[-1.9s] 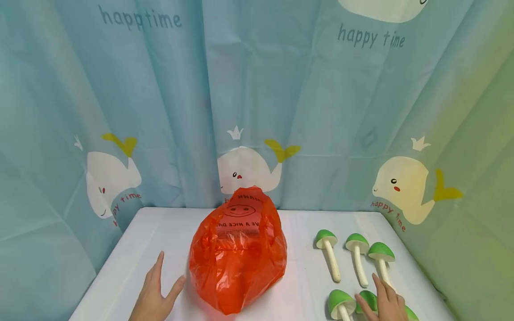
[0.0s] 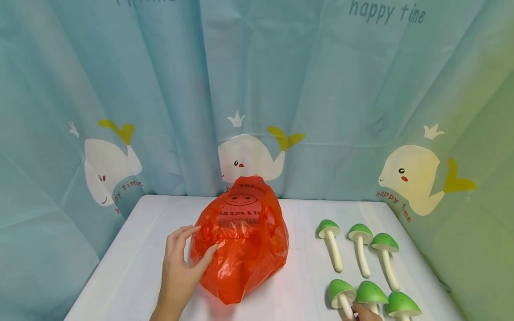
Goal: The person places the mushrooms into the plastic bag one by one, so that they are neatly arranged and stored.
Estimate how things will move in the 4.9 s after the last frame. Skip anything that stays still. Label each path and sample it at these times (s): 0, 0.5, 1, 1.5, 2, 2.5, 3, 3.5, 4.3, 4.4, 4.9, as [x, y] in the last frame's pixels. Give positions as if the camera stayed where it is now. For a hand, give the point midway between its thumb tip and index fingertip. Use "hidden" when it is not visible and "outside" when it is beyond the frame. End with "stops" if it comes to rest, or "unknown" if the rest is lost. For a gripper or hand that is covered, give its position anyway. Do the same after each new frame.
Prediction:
green-capped toy mushroom: hidden [339, 288] [326, 270] [281, 250] [240, 228] [229, 226] [227, 233] [220, 232] [217, 224] [216, 224] [214, 229]
left hand: [208, 238] [209, 238] [208, 240] [204, 244] [208, 242] [202, 242] [196, 244] [196, 249] [199, 254] stops

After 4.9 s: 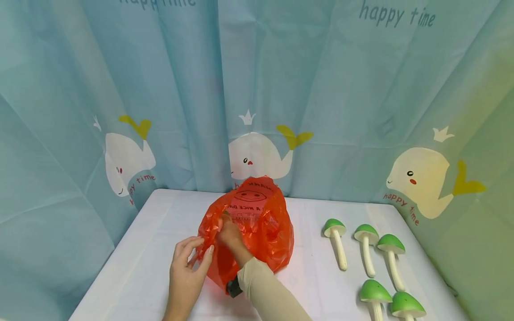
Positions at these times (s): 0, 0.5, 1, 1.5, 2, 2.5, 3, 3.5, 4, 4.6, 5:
green-capped toy mushroom: [222, 223] [220, 228] [218, 231] stops
left hand: [210, 246] [212, 248] [213, 249] [212, 250] [204, 248] [198, 248] [195, 246] [194, 247] [194, 249] stops
right hand: [218, 232] [216, 227] [216, 227] [215, 234] [215, 236] [218, 246] [261, 247] [338, 229] [344, 245] [342, 248] [340, 248]

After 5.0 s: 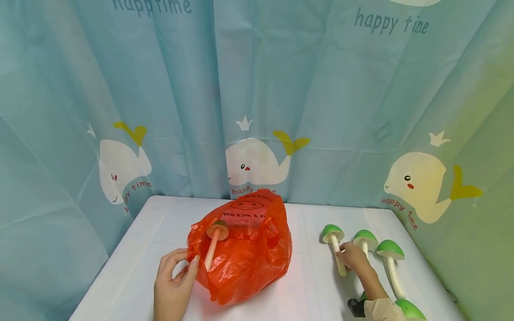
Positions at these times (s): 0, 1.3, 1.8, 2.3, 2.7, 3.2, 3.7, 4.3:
green-capped toy mushroom: [336, 244] [336, 242] [324, 215] [311, 200] [280, 202] [228, 224] [221, 240] [228, 241]
right hand: [339, 254] [340, 254] [326, 230] [308, 220] [274, 223] [226, 243] [220, 254] [225, 256]

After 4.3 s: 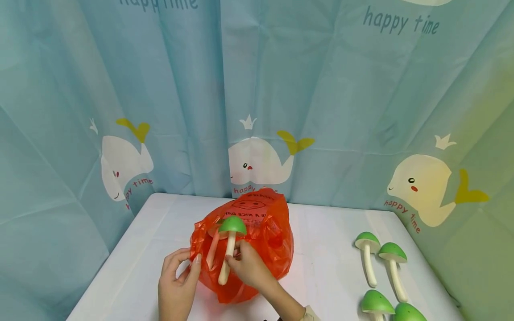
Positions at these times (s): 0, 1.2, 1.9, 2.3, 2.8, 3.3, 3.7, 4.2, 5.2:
green-capped toy mushroom: [230, 241] [238, 232] [239, 239] stops
right hand: [227, 255] [232, 240] [237, 249] [236, 250] [236, 250] [234, 242] [235, 230] [235, 224] [334, 226]

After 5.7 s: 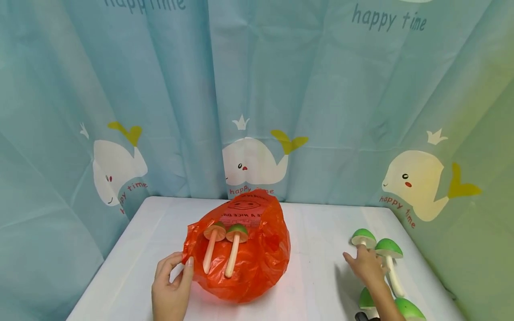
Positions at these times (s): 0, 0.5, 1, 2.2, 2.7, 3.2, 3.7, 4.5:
green-capped toy mushroom: [363, 246] [364, 247] [364, 247] [363, 244] [356, 232] [350, 223] [346, 215] [339, 210]
right hand: [350, 250] [365, 254] [366, 254] [366, 250] [359, 239] [352, 229] [348, 222] [341, 220]

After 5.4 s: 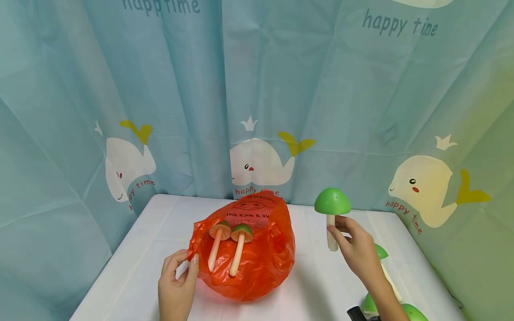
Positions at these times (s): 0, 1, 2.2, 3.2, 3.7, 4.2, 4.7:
green-capped toy mushroom: [332, 212] [314, 219] [250, 255] [234, 258] [235, 251] [241, 243] [243, 233]
right hand: [331, 225] [311, 237] [247, 271] [229, 270] [231, 262] [236, 251] [237, 241]

